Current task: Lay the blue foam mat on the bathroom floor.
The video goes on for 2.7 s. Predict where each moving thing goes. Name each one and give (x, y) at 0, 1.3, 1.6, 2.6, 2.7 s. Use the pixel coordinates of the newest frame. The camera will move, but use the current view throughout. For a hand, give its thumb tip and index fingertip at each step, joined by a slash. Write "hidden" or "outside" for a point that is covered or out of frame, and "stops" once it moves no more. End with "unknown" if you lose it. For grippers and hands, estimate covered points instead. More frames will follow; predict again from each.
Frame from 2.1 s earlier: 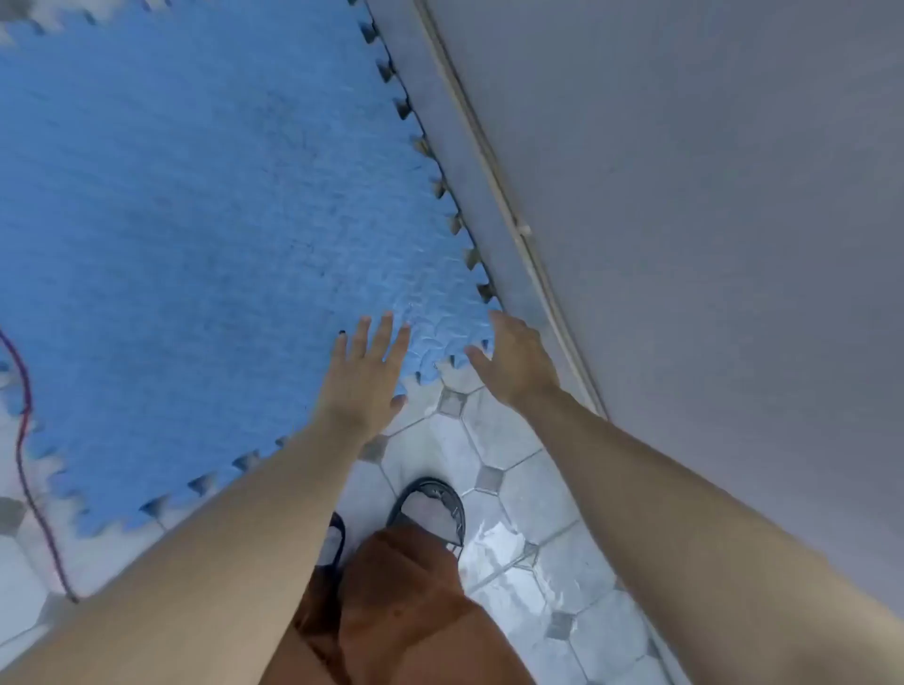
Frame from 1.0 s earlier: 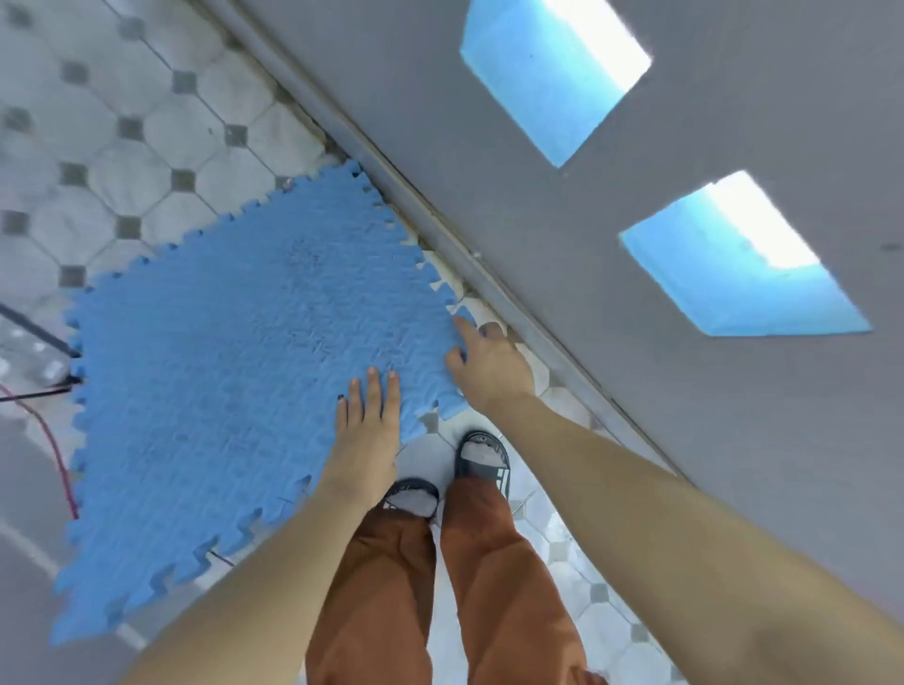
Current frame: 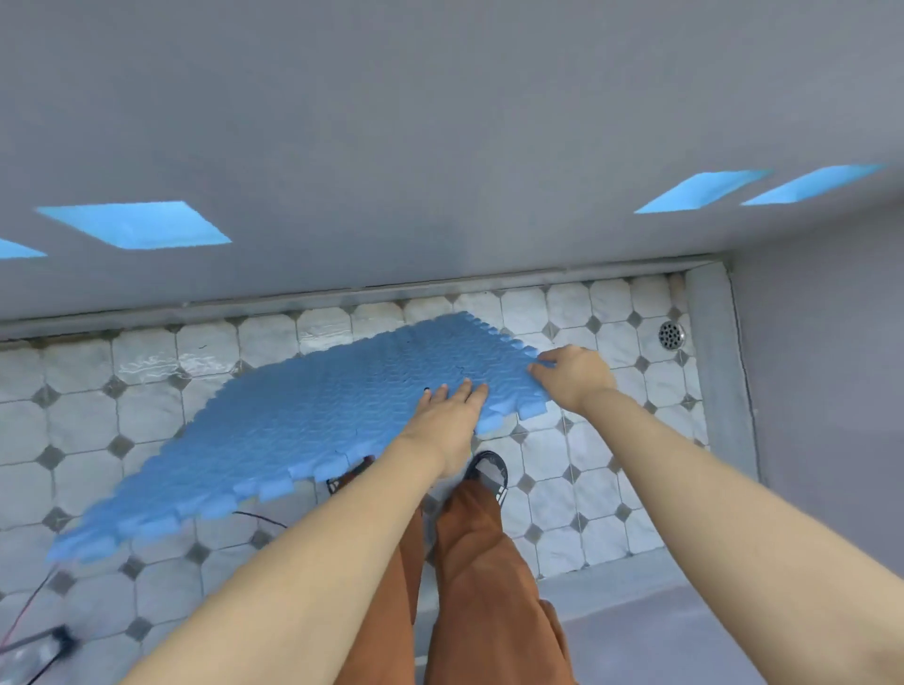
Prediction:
blue foam mat: (325, 410) (647, 460) (658, 470) (615, 433) (614, 432)
left hand: (451, 425)/(483, 372) (679, 600)/(721, 585) (668, 576)/(691, 549) (534, 409)/(560, 378) (535, 410)/(562, 379)
right hand: (535, 363)/(536, 360) (753, 668)/(746, 650) (726, 680)/(722, 664) (574, 533)/(592, 561) (573, 532)/(592, 560)

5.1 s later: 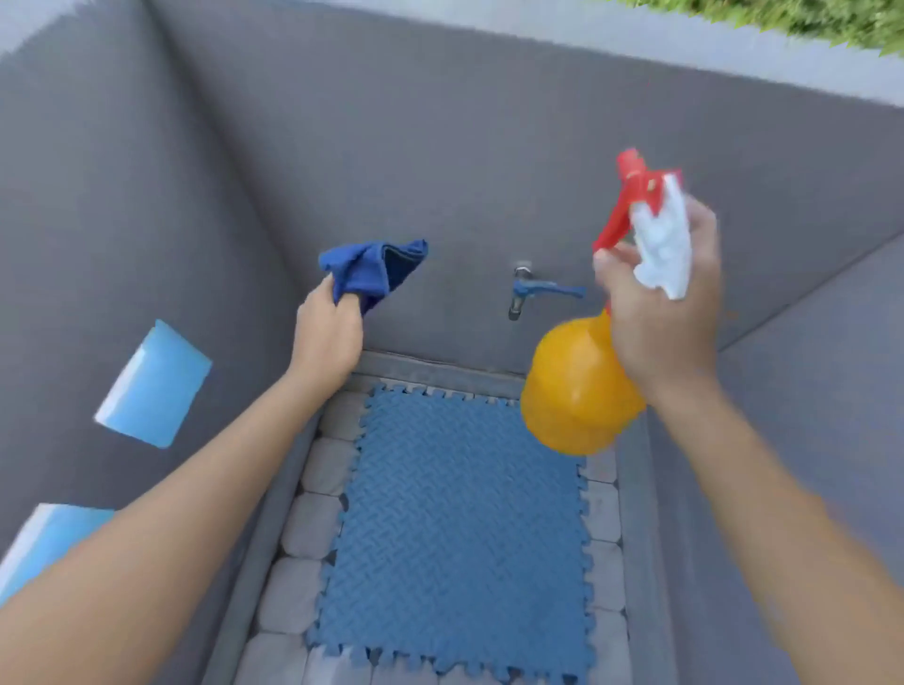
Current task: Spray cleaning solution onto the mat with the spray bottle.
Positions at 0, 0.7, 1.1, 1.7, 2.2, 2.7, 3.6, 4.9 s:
orange spray bottle: (596, 360) (476, 587) (471, 605) (469, 618) (479, 626) (501, 628) (527, 631) outside
dark blue rag: (367, 271) (358, 535) (361, 558) (355, 570) (353, 573) (360, 555) (372, 547) (366, 553)
left hand: (348, 292)/(361, 306) (350, 522)/(356, 530) (347, 628)/(361, 574) (363, 601)/(362, 544) (365, 603)/(362, 545) (383, 567)/(374, 535) (406, 549)/(394, 517) (393, 542)/(387, 516)
right hand: (605, 252)/(644, 185) (453, 522)/(458, 521) (446, 542)/(450, 538) (434, 552)/(441, 551) (447, 552)/(452, 555) (491, 551)/(498, 554) (526, 555)/(534, 555) (446, 676)/(441, 667)

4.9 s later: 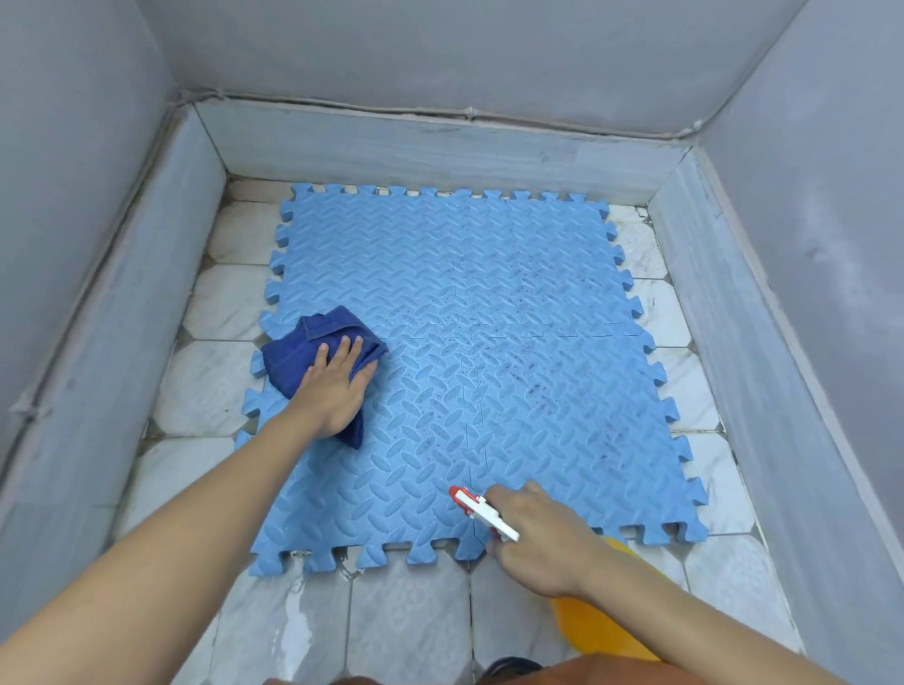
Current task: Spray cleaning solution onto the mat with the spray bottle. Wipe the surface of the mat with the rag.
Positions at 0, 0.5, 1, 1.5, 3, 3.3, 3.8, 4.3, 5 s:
orange spray bottle: (593, 600) (637, 552) (666, 552) (598, 465) (789, 635) (892, 678) outside outside hidden
dark blue rag: (322, 364) (348, 362) (355, 360) (342, 354) (435, 388) (435, 388) (435, 388) (435, 388) (350, 327)
left hand: (370, 364)/(354, 336) (416, 388)/(385, 339) (394, 379)/(380, 340) (399, 384)/(378, 340) (652, 397)/(638, 334) (724, 456)/(713, 388) (758, 477)/(749, 405) (694, 234)/(697, 158) (387, 381)/(358, 346)
right hand: (499, 533)/(488, 521) (583, 446)/(587, 443) (633, 435)/(636, 440) (537, 361)/(542, 357) (774, 522)/(780, 505) outside outside outside (469, 330)/(478, 305)

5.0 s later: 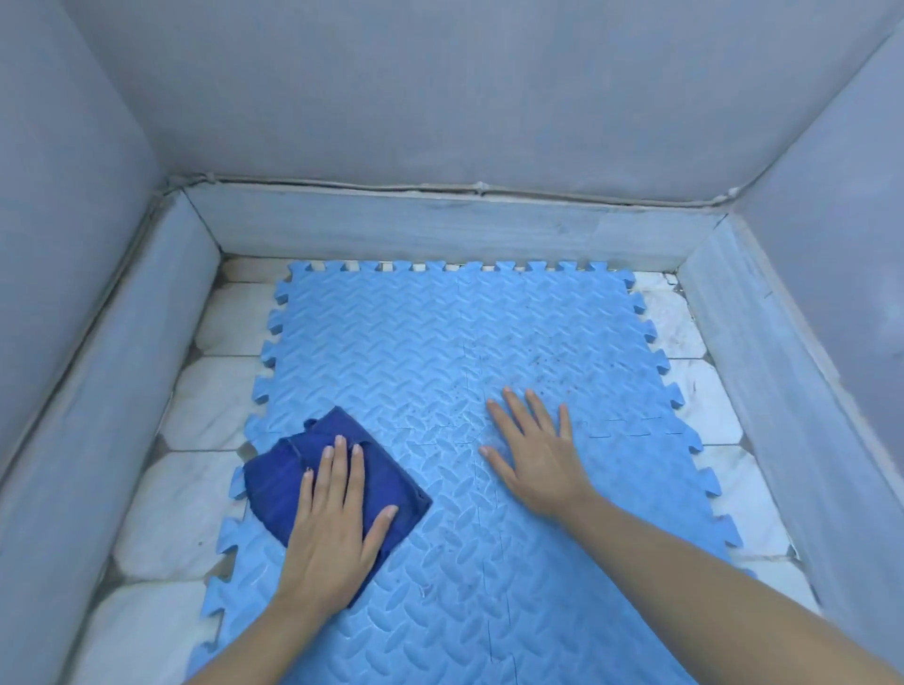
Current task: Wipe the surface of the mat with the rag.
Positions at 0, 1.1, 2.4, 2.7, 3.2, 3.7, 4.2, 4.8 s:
dark blue rag: (335, 490) (339, 284) (507, 313) (577, 304) (592, 256) (627, 286) (573, 449) (400, 576)
left hand: (388, 507)/(356, 457) (368, 304)/(345, 282) (482, 340)/(464, 305) (548, 363)/(556, 340) (563, 302)/(555, 283) (643, 310)/(639, 285) (546, 519)/(565, 482) (386, 630)/(415, 573)
right hand: (484, 441)/(492, 402) (496, 445)/(498, 407) (652, 409)/(665, 384) (646, 408)/(658, 379) stops

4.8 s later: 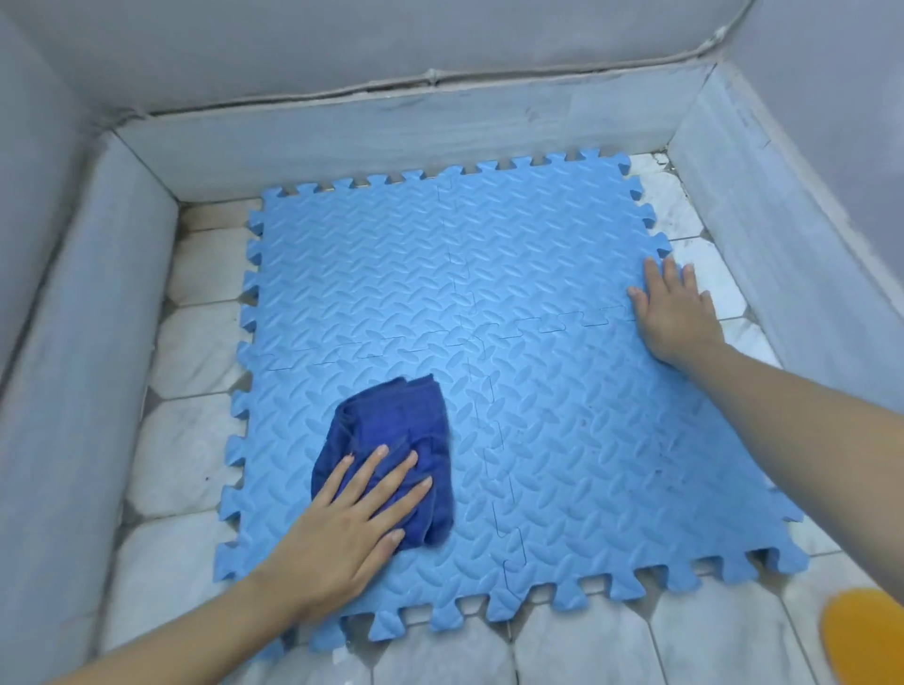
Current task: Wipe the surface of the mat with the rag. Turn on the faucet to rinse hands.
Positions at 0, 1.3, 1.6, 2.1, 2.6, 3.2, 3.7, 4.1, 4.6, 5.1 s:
dark blue rag: (386, 459) (529, 421) (651, 341) (667, 444) (649, 360) (459, 344) (393, 329) (376, 298) (245, 119) (245, 119)
left hand: (398, 529)/(421, 477) (544, 482)/(575, 459) (661, 386)/(674, 345) (679, 522)/(710, 501) (653, 422)/(667, 398) (477, 400)/(489, 367) (429, 383)/(435, 349) (416, 336)/(408, 297) (390, 27)/outside outside
right hand: (639, 288)/(655, 263) (737, 457)/(744, 418) (763, 465)/(769, 424) (784, 475)/(762, 424) (788, 471)/(769, 424) (540, 342)/(526, 309) (568, 293)/(586, 261) (567, 294)/(585, 259) outside outside

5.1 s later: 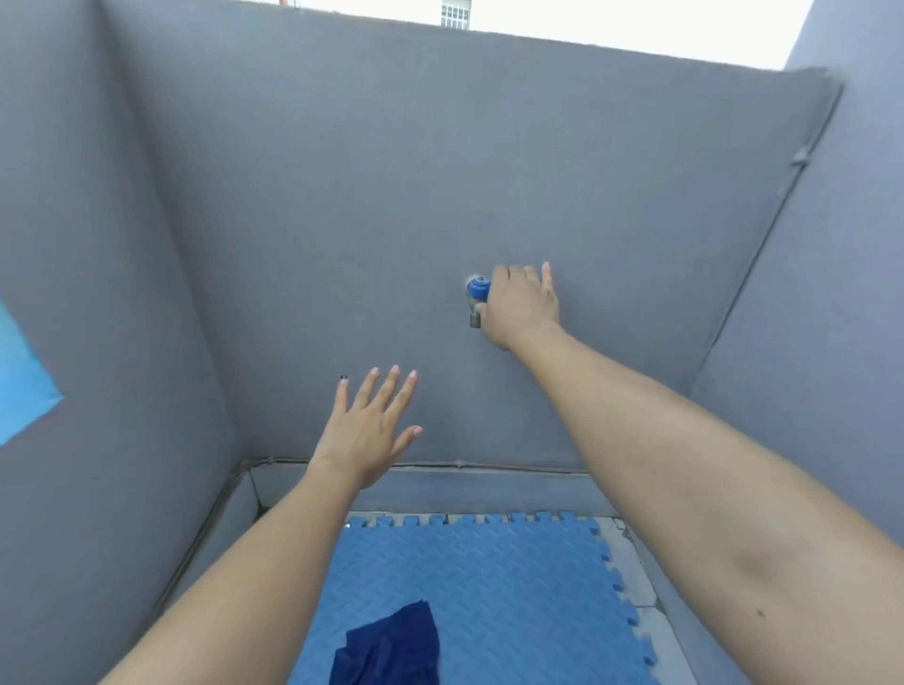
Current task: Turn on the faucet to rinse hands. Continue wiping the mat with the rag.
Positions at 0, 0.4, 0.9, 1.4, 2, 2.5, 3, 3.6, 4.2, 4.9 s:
dark blue rag: (388, 653) (388, 653) (388, 653) (388, 653) (388, 679) (465, 581) (364, 563) (426, 555) (550, 539) (498, 666)
left hand: (418, 423)/(412, 368) (405, 414)/(400, 367) (415, 420)/(411, 373) (406, 442)/(404, 392) outside/(415, 640) (508, 585)/(502, 554) (383, 575)/(370, 551) (439, 587)/(437, 559) (567, 562)/(568, 537) outside/(526, 669)
right hand: (481, 300)/(502, 277) (497, 320)/(507, 281) (486, 327)/(506, 280) (517, 340)/(506, 262) (534, 624)/(538, 582) (547, 658)/(555, 620) (553, 660)/(558, 623) (568, 657)/(576, 622) (583, 657)/(615, 638) (587, 650)/(616, 630)

